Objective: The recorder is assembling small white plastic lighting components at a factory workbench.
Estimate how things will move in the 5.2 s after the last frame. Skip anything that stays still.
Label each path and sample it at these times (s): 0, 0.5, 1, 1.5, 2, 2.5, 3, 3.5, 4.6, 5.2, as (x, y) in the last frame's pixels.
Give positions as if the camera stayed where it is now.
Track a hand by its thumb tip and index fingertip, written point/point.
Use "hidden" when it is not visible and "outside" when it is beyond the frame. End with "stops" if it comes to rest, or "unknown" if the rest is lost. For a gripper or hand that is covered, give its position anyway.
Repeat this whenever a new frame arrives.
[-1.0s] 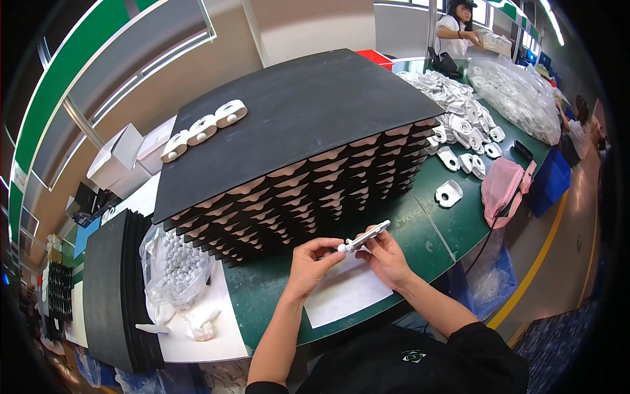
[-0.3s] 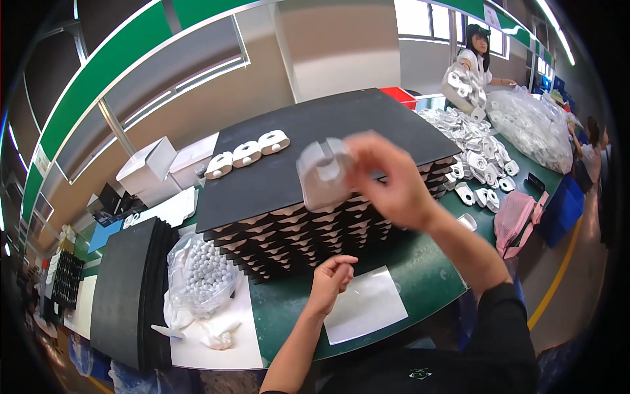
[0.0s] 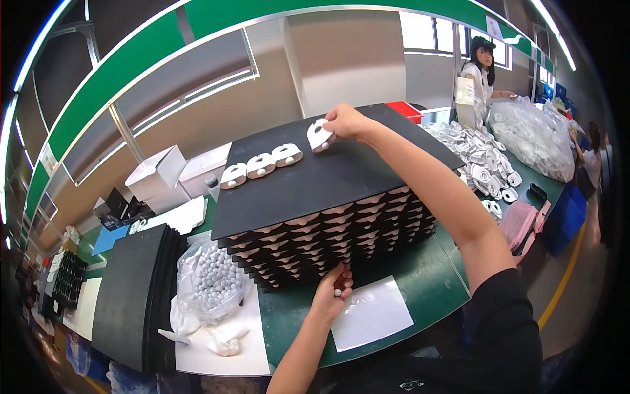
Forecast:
white plastic housing: (320, 135) (303, 146) (317, 149) stops
white plastic housing: (464, 235) (464, 235) (464, 235) (464, 241) (402, 276) (363, 299) (359, 307) (395, 272) (371, 269) (343, 143)
small white plastic ball: (338, 292) (336, 290) (341, 275) (347, 271) (344, 264) (345, 262) (348, 265) (370, 279) hidden (350, 147)
left hand: (342, 266)/(348, 269) (342, 279)/(345, 268) (343, 278)/(344, 265) (341, 267)/(349, 269) (339, 268)/(342, 266) (338, 267)/(344, 262) (344, 269)/(347, 260) (370, 289)/(367, 277) (372, 302)/(363, 267) (358, 278)/(357, 263)
right hand: (322, 126)/(326, 126) (299, 157)/(293, 153) (452, 110)/(443, 100) (471, 257)/(466, 240) (416, 273)/(412, 271) (376, 300)/(375, 294) (374, 306)/(372, 297) (396, 277)/(392, 271) (387, 264)/(384, 255) (346, 127)/(348, 131)

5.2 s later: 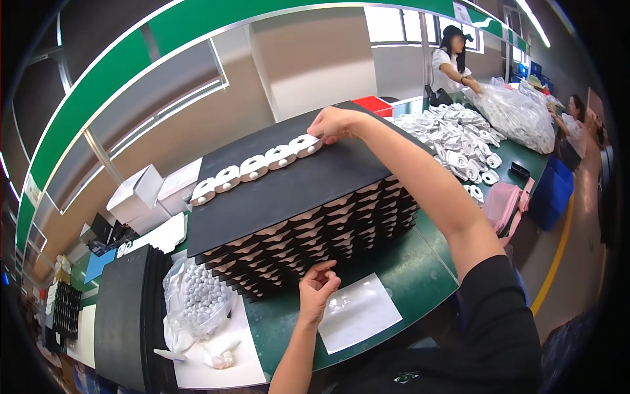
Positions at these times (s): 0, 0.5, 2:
left hand: (338, 279)/(335, 264) (342, 283)/(339, 269) (231, 319)/(228, 315)
right hand: (310, 130)/(313, 133) (453, 153)/(467, 145) (451, 149)/(454, 154)

